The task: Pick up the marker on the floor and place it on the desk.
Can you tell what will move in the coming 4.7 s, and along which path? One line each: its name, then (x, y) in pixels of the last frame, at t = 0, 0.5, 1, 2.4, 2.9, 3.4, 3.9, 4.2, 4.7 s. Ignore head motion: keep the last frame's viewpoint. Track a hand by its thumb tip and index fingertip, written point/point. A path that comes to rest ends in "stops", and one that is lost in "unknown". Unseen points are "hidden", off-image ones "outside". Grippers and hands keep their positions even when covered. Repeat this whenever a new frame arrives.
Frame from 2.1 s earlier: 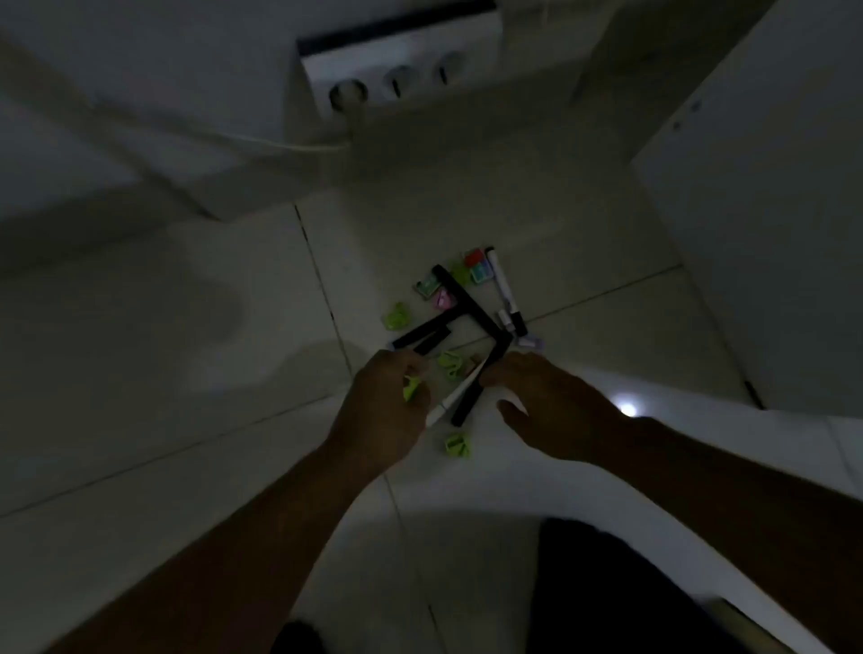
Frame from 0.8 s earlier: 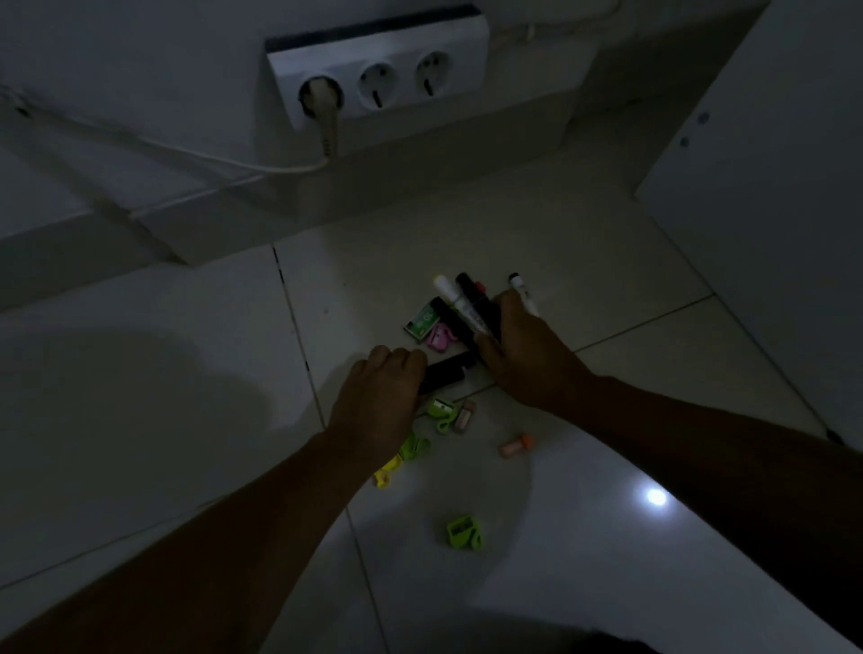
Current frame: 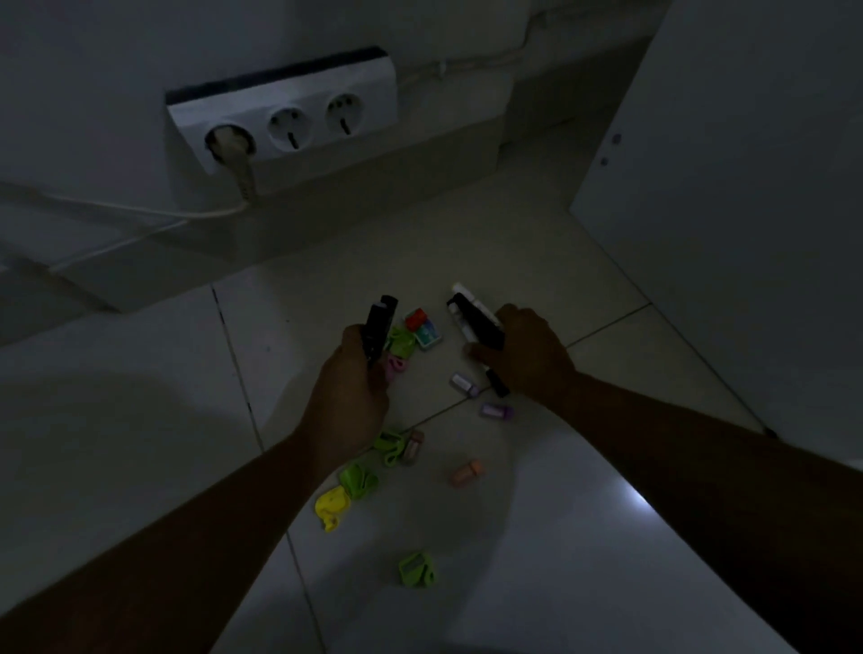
bunch of black and white markers: (476, 321) (489, 289) (852, 92) hidden hidden hidden hidden hidden hidden
left hand: (374, 363)/(373, 335) (408, 345)/(408, 337) unknown
right hand: (466, 346)/(495, 334) (488, 320)/(505, 307) unknown

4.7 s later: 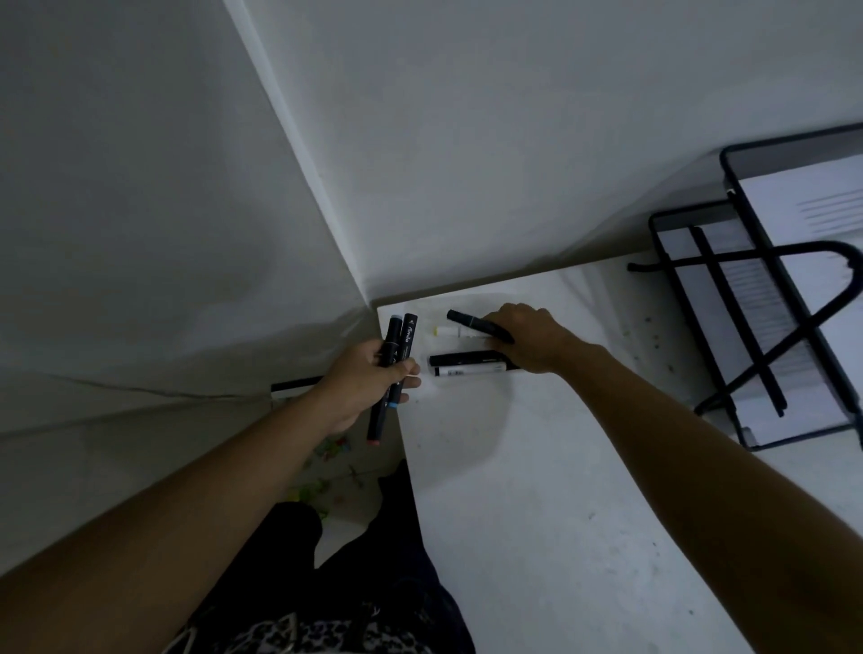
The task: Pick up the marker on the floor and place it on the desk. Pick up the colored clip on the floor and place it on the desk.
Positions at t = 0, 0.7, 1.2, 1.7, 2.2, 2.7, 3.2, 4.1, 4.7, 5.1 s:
pair of black markers: (392, 368) (394, 359) (418, 313) (390, 289) (442, 306) (459, 333) (461, 331) (464, 330) (464, 330) hidden
left hand: (408, 363)/(411, 357) (411, 353)/(413, 348) (433, 299)/(430, 298) (409, 288)/(395, 292) (444, 303)/(427, 296) (437, 332)/(432, 323) (436, 360)/(431, 333) (372, 379)/(376, 363) (151, 525)/(165, 504) (164, 562)/(171, 547)
right hand: (486, 338)/(483, 332) (474, 319)/(481, 315) (449, 327)/(460, 329) (500, 331)/(501, 321) (509, 305)/(508, 315) (490, 316)/(482, 312) (497, 321)/(490, 316) (444, 363)/(448, 359) (235, 491)/(246, 482) (236, 530)/(244, 523)

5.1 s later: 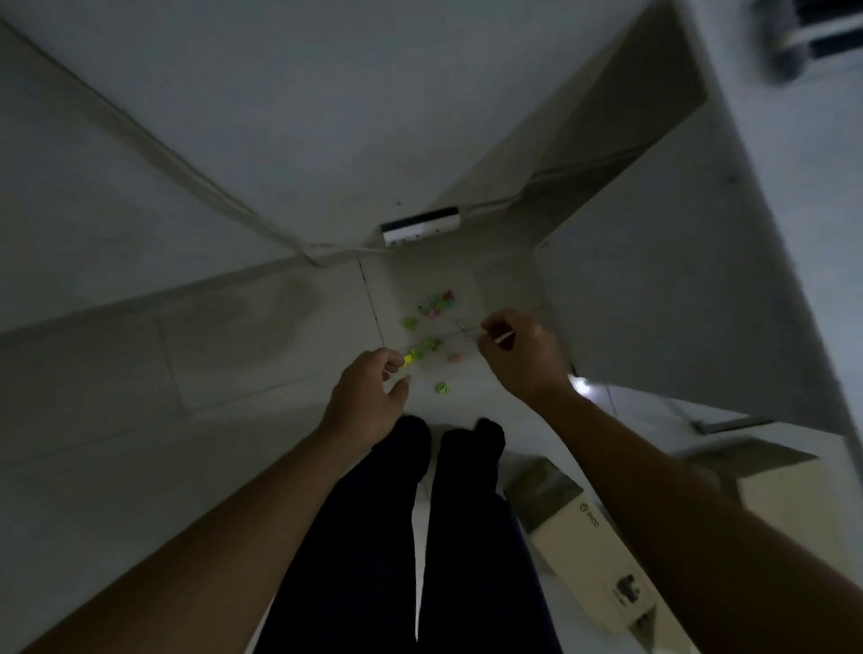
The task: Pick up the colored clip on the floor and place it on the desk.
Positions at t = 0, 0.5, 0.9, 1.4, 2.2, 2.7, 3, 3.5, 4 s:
bunch of green, yellow and red clips: (413, 356) (413, 356) (414, 357) (417, 354) (415, 336) (414, 325) (416, 324) (414, 320) (448, 300)
bunch of green and pink clips: (442, 388) (442, 388) (443, 387) (433, 359) (430, 325) (431, 316) (432, 321) (436, 327) (456, 320)
left hand: (406, 379)/(403, 365) (421, 377)/(417, 366) (421, 372)/(417, 360) (415, 361)/(412, 352) (422, 353)/(423, 338) (417, 326)/(413, 311) (419, 325)/(416, 313) (420, 322)/(413, 321) (452, 302)/(445, 289)
right hand: (482, 337)/(485, 330) (445, 381)/(452, 364) (437, 391)/(444, 371) (432, 366)/(436, 354) (435, 331)/(433, 318) (432, 321)/(435, 303) (434, 324)/(432, 307) (443, 333)/(439, 321) (459, 325)/(461, 314)

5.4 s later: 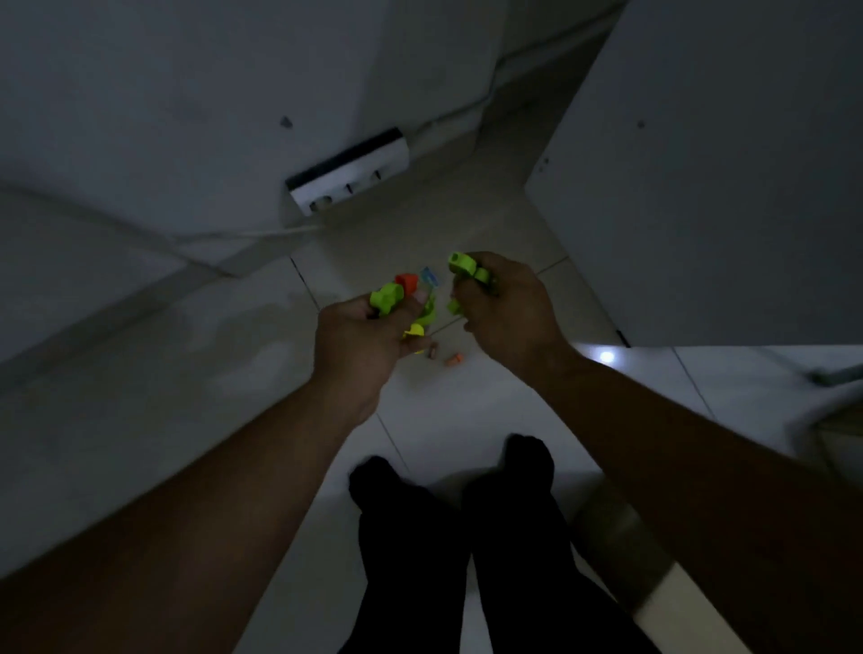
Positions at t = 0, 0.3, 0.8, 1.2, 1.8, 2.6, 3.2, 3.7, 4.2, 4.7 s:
bunch of green, yellow and red clips: (403, 302) (346, 180) hidden hidden hidden hidden hidden hidden hidden hidden
bunch of green and pink clips: (467, 274) (649, 147) hidden hidden hidden hidden hidden hidden hidden hidden
left hand: (423, 295)/(424, 295) (415, 119)/(407, 173) unknown
right hand: (463, 274)/(450, 270) (607, 150)/(582, 113) unknown

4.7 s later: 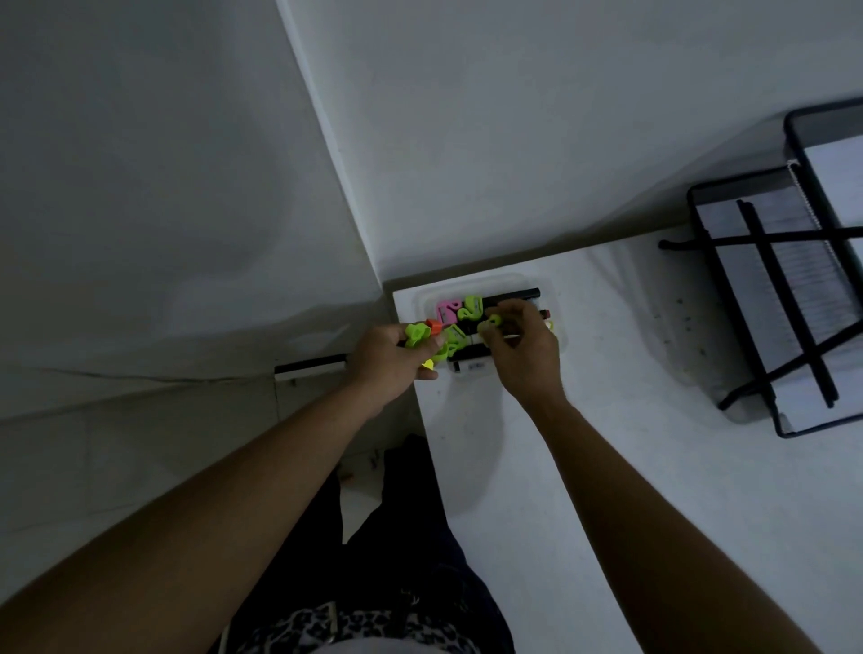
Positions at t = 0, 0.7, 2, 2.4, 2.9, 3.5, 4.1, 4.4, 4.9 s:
bunch of green, yellow and red clips: (425, 337) (426, 341) (420, 347) (429, 338) (457, 336) (439, 340) (441, 350) (441, 349) (432, 322)
left hand: (444, 336)/(440, 337) (447, 340)/(443, 337) (438, 346)/(432, 343) (447, 335)/(445, 335) (469, 329)/(472, 330) (455, 334)/(458, 336) (459, 345)/(460, 346) (459, 346)/(460, 347) (450, 310)/(457, 316)
right hand: (487, 324)/(496, 311) (470, 340)/(478, 316) (463, 350)/(479, 316) (475, 338)/(483, 320) (488, 345)/(492, 335) (493, 345)/(499, 329) (479, 361)/(477, 358) (478, 364)/(490, 358) (483, 342)/(480, 341)

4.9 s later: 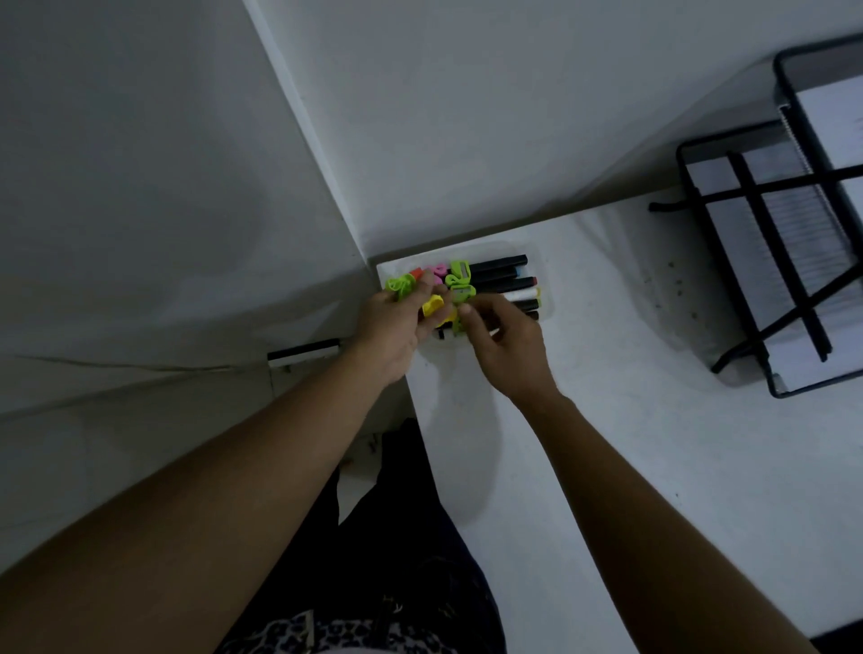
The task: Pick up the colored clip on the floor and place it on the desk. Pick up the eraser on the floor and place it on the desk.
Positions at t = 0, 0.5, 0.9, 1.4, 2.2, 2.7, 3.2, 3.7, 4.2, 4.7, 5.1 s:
bunch of green, yellow and red clips: (414, 290) (437, 297) (435, 307) (463, 293) (456, 318) (461, 314) (461, 314) (461, 314) hidden hidden hidden
left hand: (431, 276)/(439, 283) (454, 293)/(449, 310) (453, 305)/(450, 306) (483, 299)/(485, 288) (439, 335)/(447, 303) (435, 334)/(439, 303) (336, 392)/(339, 366) (183, 530)/(195, 496) (258, 513)/(260, 494) (333, 477)/(332, 460) (349, 465)/(351, 453)
right hand: (466, 308)/(464, 308) (504, 282)/(500, 286) (496, 266)/(499, 276) (487, 288)/(483, 288) (477, 300)/(482, 281) (512, 290)/(503, 281) (442, 376)/(439, 368) (279, 505)/(284, 488) (320, 508)/(329, 489) (355, 467)/(365, 448) (366, 449)/(371, 435)

